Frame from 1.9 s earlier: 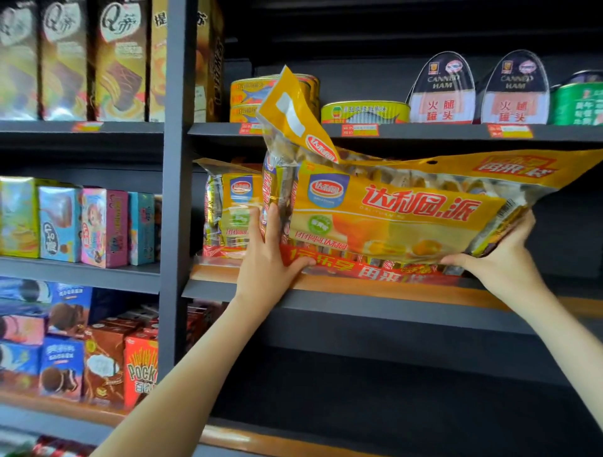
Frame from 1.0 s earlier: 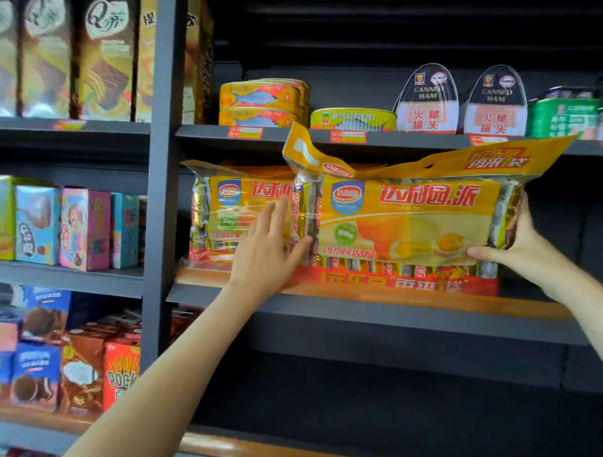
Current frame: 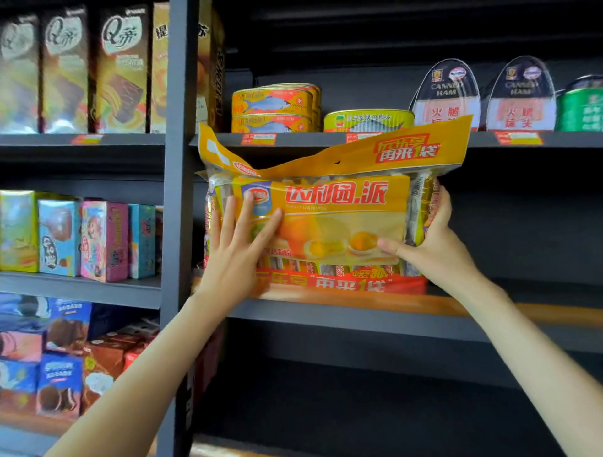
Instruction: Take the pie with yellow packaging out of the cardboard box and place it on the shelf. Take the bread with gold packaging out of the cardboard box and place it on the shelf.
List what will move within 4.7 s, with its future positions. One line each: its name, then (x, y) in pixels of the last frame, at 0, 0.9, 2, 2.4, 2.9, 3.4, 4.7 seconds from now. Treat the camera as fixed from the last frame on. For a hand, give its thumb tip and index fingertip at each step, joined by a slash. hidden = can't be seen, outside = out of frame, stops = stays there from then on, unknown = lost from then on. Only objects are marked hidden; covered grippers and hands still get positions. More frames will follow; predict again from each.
yellow bag of egg-yolk pies: (322, 221) (298, 217) (298, 226) (299, 224) (298, 233) (296, 232) hidden
left hand: (260, 250)/(274, 205) (303, 225)/(279, 171) (299, 261)/(279, 177) (302, 249)/(289, 171) (299, 251)/(287, 187) (292, 256)/(275, 186) outside
right hand: (375, 240)/(434, 181) (345, 232)/(395, 161) (331, 252)/(339, 170) (336, 247)/(341, 160) (335, 265)/(352, 188) (306, 262)/(317, 187) outside

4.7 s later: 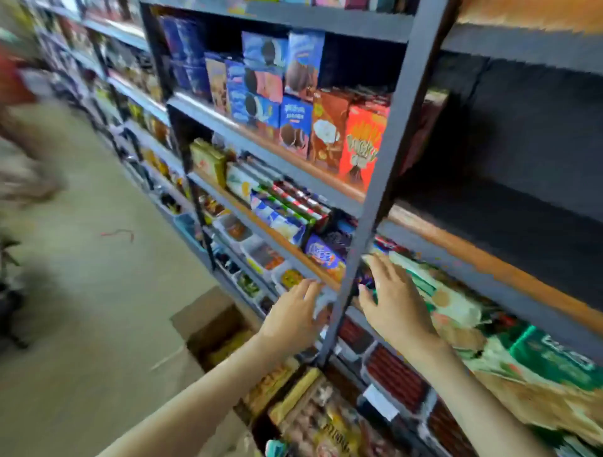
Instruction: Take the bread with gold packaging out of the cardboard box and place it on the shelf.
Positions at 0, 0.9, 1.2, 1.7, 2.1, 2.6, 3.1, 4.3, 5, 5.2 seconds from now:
gold bag of mini bread rolls: (330, 424) (330, 424) (328, 431) (356, 453) (403, 429) outside hidden outside outside hidden
left hand: (327, 303)/(323, 276) (264, 415)/(268, 394) (294, 423)/(283, 425) (348, 425)/(337, 421) (387, 399)/(382, 406) unknown
right hand: (362, 285)/(363, 257) (287, 449)/(300, 396) (297, 448)/(305, 393) outside/(364, 423) outside/(440, 429) unknown

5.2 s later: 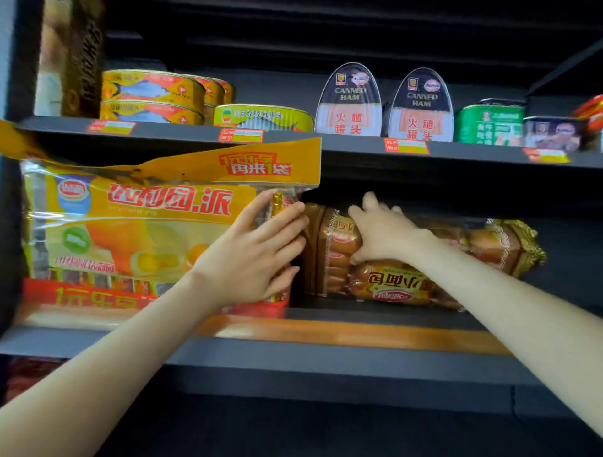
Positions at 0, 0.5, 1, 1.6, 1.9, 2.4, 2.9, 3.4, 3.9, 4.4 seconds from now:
gold bag of mini bread rolls: (410, 256) (499, 238) (553, 238) (493, 270) (488, 279) (555, 294) outside hidden hidden outside
left hand: (295, 259)/(290, 231) (416, 287)/(348, 207) (468, 256)/(473, 181) (418, 271)/(424, 213) (407, 285)/(419, 226) (434, 265)/(438, 237) outside outside outside outside
right hand: (346, 260)/(347, 210) (515, 239)/(586, 181) outside (542, 268)/(544, 215) (531, 292)/(519, 237) (600, 338)/outside outside unknown

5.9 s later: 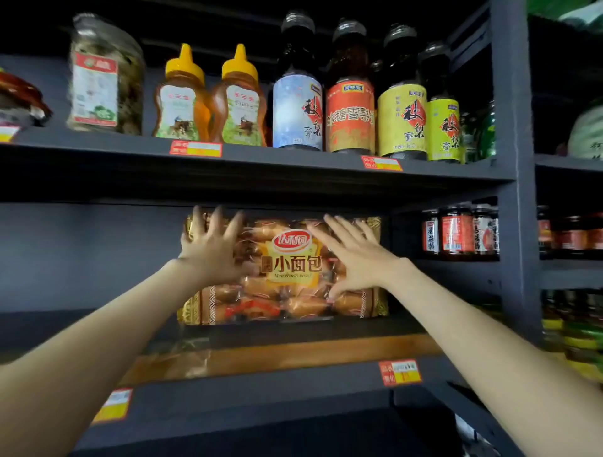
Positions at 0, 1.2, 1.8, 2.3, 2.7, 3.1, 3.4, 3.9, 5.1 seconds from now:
gold bag of mini bread rolls: (285, 269) (320, 263) (289, 268) stops
left hand: (256, 267)/(237, 208) (268, 266)/(263, 229) outside unknown
right hand: (324, 294)/(310, 223) (326, 258)/(320, 232) (38, 446)/(44, 413) unknown

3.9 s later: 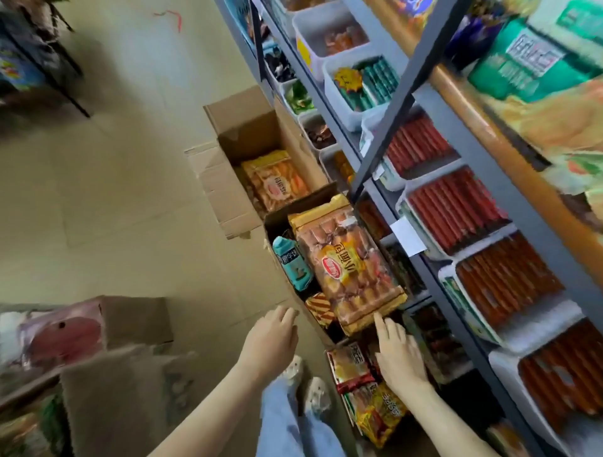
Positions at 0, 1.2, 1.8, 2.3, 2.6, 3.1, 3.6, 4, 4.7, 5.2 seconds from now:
gold bag of mini bread rolls: (347, 264) (407, 315) outside hidden hidden hidden hidden hidden hidden hidden
left hand: (296, 328)/(297, 311) (415, 329)/(438, 308) unknown
right hand: (376, 360)/(380, 312) (497, 376)/(507, 396) unknown

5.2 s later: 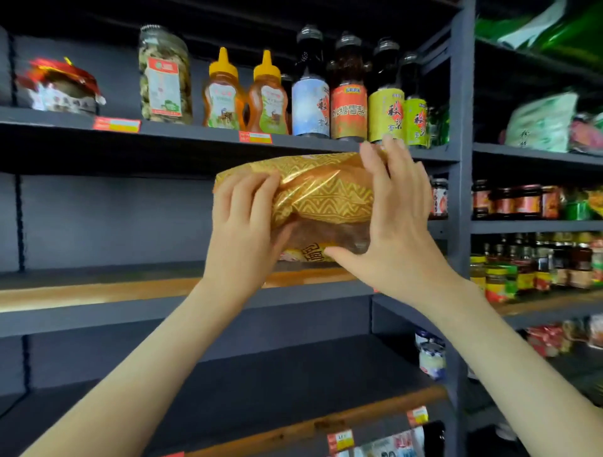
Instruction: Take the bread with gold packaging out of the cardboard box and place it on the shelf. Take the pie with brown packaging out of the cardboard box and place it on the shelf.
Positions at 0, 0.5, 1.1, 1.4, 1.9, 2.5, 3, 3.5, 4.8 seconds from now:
gold bag of mini bread rolls: (316, 207) (367, 225) (326, 222) (310, 219) (330, 223) (326, 225) (334, 224) (318, 243) hidden
left hand: (292, 214)/(265, 173) (340, 251)/(333, 206) (316, 235)/(316, 204) (313, 233)/(317, 193) (294, 219)/(299, 183) (292, 238)/(297, 193) (307, 228)/(299, 202) (231, 355)/(230, 335) unknown
right hand: (324, 241)/(365, 141) (364, 249)/(370, 164) (392, 236)/(354, 189) (362, 231)/(349, 187) (371, 217)/(348, 184) (340, 241)/(327, 195) (339, 221)/(326, 192) (243, 342)/(235, 329) unknown

